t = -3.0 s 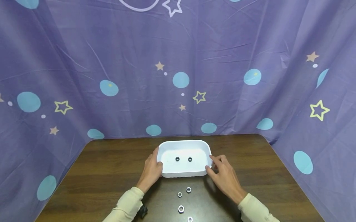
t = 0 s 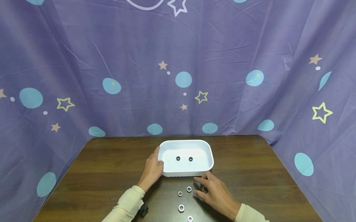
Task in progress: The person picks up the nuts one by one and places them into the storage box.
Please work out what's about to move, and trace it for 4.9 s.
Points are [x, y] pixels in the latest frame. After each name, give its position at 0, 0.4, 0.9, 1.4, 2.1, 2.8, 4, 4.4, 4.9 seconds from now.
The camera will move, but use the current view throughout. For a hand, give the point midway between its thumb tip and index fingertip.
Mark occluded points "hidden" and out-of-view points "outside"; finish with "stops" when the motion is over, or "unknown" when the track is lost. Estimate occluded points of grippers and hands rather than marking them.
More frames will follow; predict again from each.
small silver hex nut: [189, 189] [189, 189] [189, 189] [188, 189] [189, 191] [201, 187] [207, 175] [205, 173] [201, 169]
right hand: [190, 186] [188, 188] [185, 189] [184, 191] [185, 193] [197, 190] [203, 177] [201, 174] [198, 170]

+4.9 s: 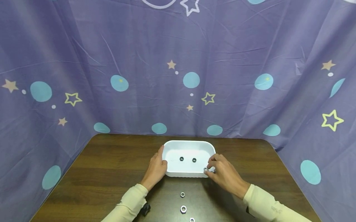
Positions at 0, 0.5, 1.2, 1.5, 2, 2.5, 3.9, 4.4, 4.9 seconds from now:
small silver hex nut: [206, 170] [202, 167] [200, 163] [198, 162] [194, 160] [191, 160] [184, 160] stops
right hand: [202, 171] [199, 169] [197, 166] [195, 164] [192, 161] [188, 161] [180, 163] [180, 163] [186, 160]

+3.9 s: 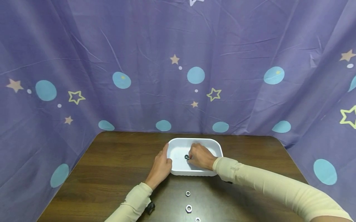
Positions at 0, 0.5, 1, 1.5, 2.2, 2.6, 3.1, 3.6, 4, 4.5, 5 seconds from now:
right hand: [185, 162] [185, 162] [191, 159] [195, 159] [202, 158] [206, 158] [210, 156] [213, 158] [214, 157] stops

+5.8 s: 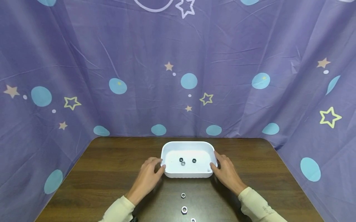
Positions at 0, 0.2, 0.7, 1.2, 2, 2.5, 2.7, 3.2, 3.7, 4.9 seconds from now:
large silver hex nut: [184, 210] [184, 210] [184, 210] [184, 210] [184, 210] [184, 210] [185, 210] [182, 209] [176, 203] [165, 181]
left hand: [160, 163] [161, 166] [162, 173] [166, 183] [181, 204] [181, 209] [181, 211] [179, 210] [173, 205] [162, 183]

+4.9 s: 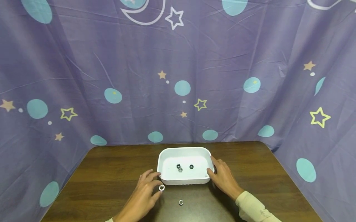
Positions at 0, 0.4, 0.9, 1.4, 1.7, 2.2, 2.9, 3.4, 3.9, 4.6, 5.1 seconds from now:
large silver hex nut: [162, 187] [162, 183] [163, 178] [165, 174] [166, 173] [170, 169] [177, 166] [181, 165] [185, 165] [193, 165] [195, 166]
left hand: [158, 189] [159, 184] [159, 180] [161, 176] [162, 175] [165, 171] [172, 168] [177, 167] [181, 165] [190, 166] [191, 168]

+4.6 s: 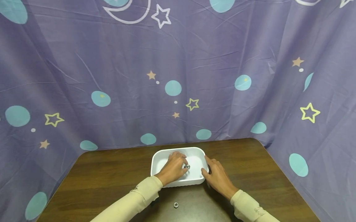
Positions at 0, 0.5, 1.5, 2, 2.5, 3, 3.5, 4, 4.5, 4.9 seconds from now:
large silver hex nut: [186, 166] [189, 167] [192, 169] stops
left hand: [184, 167] [185, 169] [186, 172] [187, 173] [187, 167] [185, 166] [182, 170] [179, 174] [175, 182] [172, 195]

